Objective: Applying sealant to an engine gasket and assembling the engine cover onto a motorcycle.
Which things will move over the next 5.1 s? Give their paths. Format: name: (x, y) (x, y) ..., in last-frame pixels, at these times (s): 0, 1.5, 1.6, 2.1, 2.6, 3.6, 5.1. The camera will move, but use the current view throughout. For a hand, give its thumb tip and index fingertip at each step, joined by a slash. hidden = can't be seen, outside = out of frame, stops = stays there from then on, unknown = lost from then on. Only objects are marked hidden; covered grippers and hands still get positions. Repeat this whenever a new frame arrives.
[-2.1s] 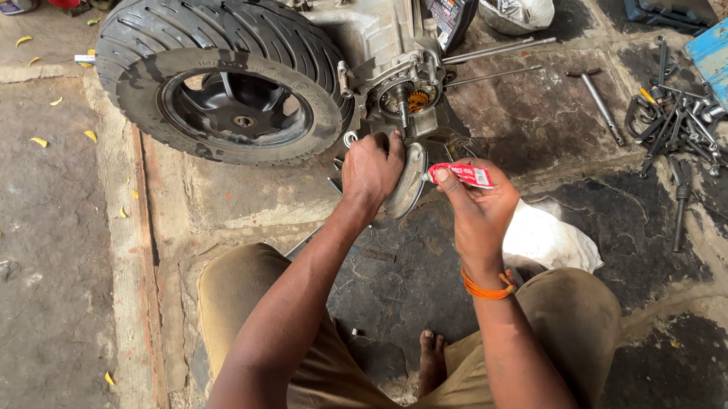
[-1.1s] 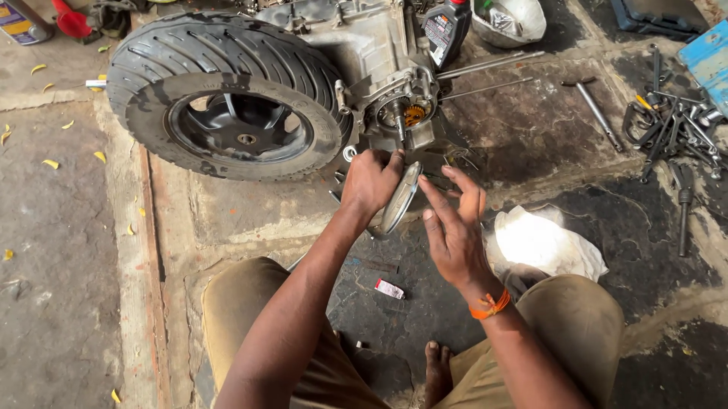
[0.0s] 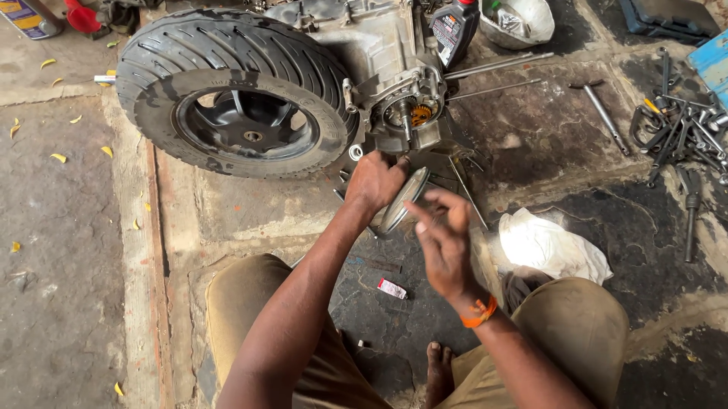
round metal engine cover: (404, 199) (396, 200) (392, 204) (400, 196) (409, 191) (406, 200) (405, 151)
left hand: (402, 161)/(389, 174) (390, 176)/(386, 182) (389, 179)/(388, 184) (399, 155)/(388, 164) (399, 141)/(391, 163) (401, 149)/(393, 171) (371, 149)/(381, 170)
right hand: (418, 223)/(406, 205) (414, 224)/(400, 197) (419, 215)/(415, 180) (412, 222)/(404, 211) (442, 237)/(409, 230) (449, 208)/(439, 157) (441, 156)/(440, 145)

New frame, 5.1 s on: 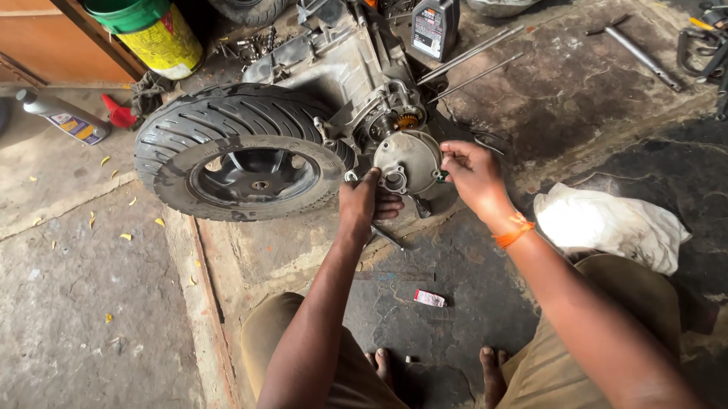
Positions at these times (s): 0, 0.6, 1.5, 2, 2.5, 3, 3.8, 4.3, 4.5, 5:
round metal engine cover: (407, 162) (408, 159) (399, 162) (398, 166) (416, 171) (411, 149) (407, 137) (400, 128) stops
left hand: (373, 169)/(389, 186) (383, 161)/(389, 184) (382, 164)/(367, 174) (370, 164)/(377, 181) (413, 182)/(390, 190) (390, 162)/(384, 170) (372, 150)/(366, 164) (369, 153)/(370, 165) (372, 152)/(371, 164) (379, 153)/(374, 165)
right hand: (445, 159)/(442, 147) (442, 163)/(437, 145) (431, 176)/(433, 172) (424, 193)/(432, 164) (407, 213)/(418, 186) (394, 174)/(407, 154) (386, 161)/(401, 141) (381, 149)/(396, 132) stops

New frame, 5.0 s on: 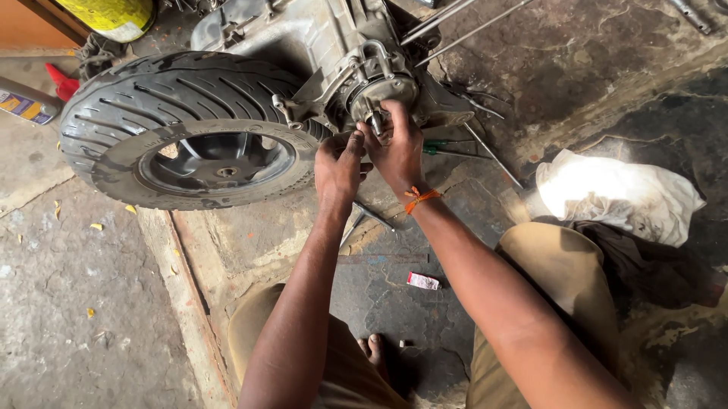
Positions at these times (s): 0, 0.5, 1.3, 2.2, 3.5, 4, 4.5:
round metal engine cover: (383, 98) (383, 99) (387, 96) (379, 94) (377, 68) (373, 70) (374, 62)
scooter engine with rear wheel: (301, 82) (301, 82) (301, 82) (301, 82) (318, 83) stops
left hand: (358, 130)/(355, 142) (363, 137)/(356, 143) (350, 144)/(354, 145) (364, 147)/(353, 143) (336, 83)/(310, 52) (345, 85)/(309, 43) unknown
right hand: (359, 123)/(380, 104) (359, 121)/(381, 99) (365, 120)/(391, 99) (355, 125)/(386, 93) (420, 70)/(429, 53) (414, 67)/(432, 52) (417, 63)/(433, 44)

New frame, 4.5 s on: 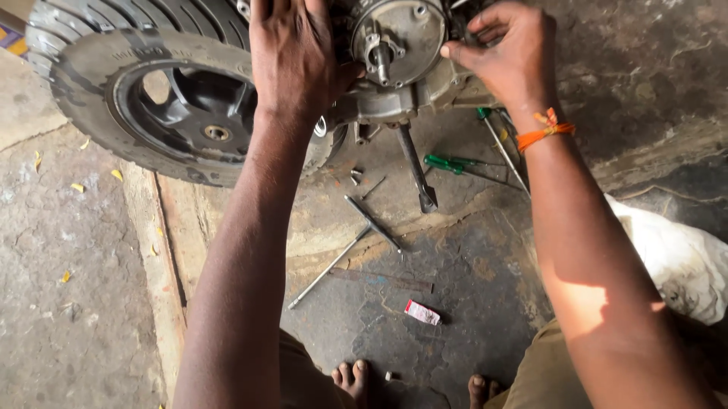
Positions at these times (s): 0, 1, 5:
right hand: (451, 50)/(474, 29) (375, 77)/(402, 26) unknown

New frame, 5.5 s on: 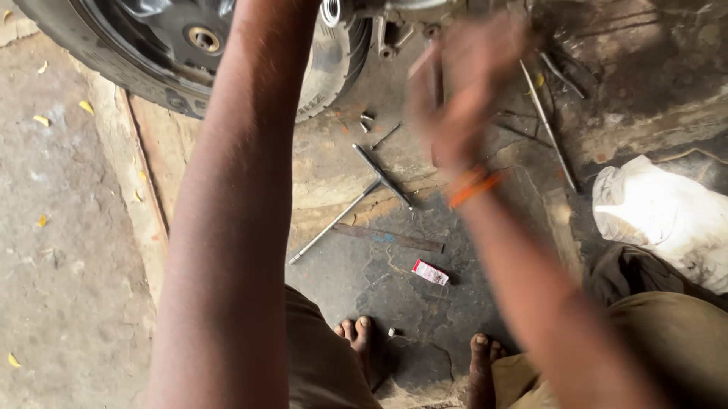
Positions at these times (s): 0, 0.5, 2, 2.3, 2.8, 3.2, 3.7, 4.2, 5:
T-handle socket wrench: (357, 200) (349, 208) (438, 188) (444, 113) (441, 61) (449, 81) (448, 45) (427, 14) (389, 123)
right hand: (434, 68)/(475, 51) (325, 227)/(331, 227) (419, 185)/(409, 189) (431, 164)/(418, 190) (423, 120)/(407, 138) (427, 123)/(412, 147) (434, 103)/(421, 135) (435, 83)/(422, 111) (423, 137)/(422, 147)

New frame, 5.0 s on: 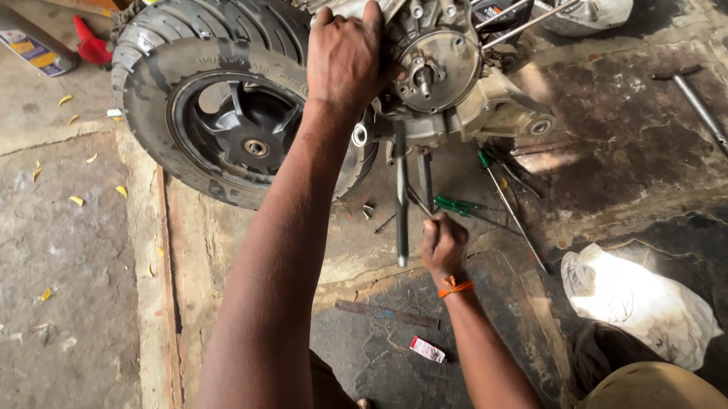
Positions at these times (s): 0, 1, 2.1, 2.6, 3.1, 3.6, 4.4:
T-handle socket wrench: (414, 199) (434, 180) (493, 151) (530, 94) (513, 92) (543, 105) (482, 168)
left hand: (397, 68)/(362, 12) (399, 70)/(359, 21) (396, 69)/(357, 27) (398, 69)/(359, 31) (397, 70)/(357, 26) (397, 70)/(360, 34) (394, 74)/(356, 37)
right hand: (432, 214)/(430, 223) (447, 198)/(448, 210) (486, 192)/(473, 203) (541, 163)/(534, 169) (537, 156)/(539, 156) (540, 177)/(530, 185) (468, 207)/(459, 215)

